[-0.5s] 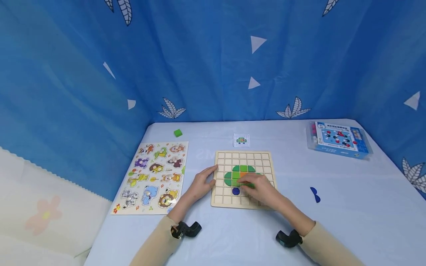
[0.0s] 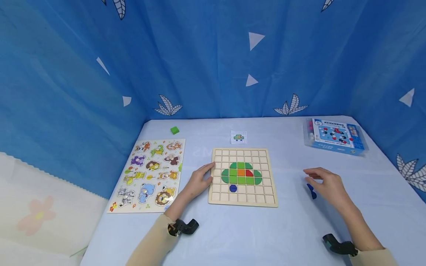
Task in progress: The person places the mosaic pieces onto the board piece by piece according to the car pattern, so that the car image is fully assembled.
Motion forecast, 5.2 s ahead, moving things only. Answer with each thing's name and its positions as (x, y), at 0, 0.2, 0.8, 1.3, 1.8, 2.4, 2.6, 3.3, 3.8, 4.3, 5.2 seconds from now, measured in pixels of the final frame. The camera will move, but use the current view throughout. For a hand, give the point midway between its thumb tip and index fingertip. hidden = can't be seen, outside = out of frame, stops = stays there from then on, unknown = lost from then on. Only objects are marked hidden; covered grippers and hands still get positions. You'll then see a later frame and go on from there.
blue semicircle mosaic piece: (310, 187) (310, 187) (306, 184) (304, 184) (304, 185) (302, 183) (301, 183) (299, 181) (272, 178) (249, 190) (250, 192)
right hand: (306, 177) (312, 185) (306, 186) (303, 187) (302, 187) (301, 185) (301, 185) (299, 183) (272, 181) (247, 193) (278, 185)

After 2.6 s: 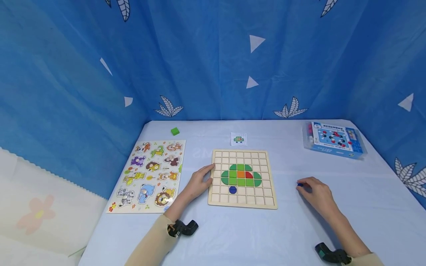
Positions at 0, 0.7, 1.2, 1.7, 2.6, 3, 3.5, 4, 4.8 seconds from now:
blue semicircle mosaic piece: (300, 185) (298, 183) (272, 180) (249, 192) stops
blue semicircle mosaic piece: (313, 197) (313, 197) (313, 197) (313, 197) (313, 197) (313, 197) (308, 194) (300, 190) (253, 188)
right hand: (300, 187) (298, 185) (272, 183) (247, 194) (278, 187) (319, 198) (311, 197) (301, 192) (252, 191)

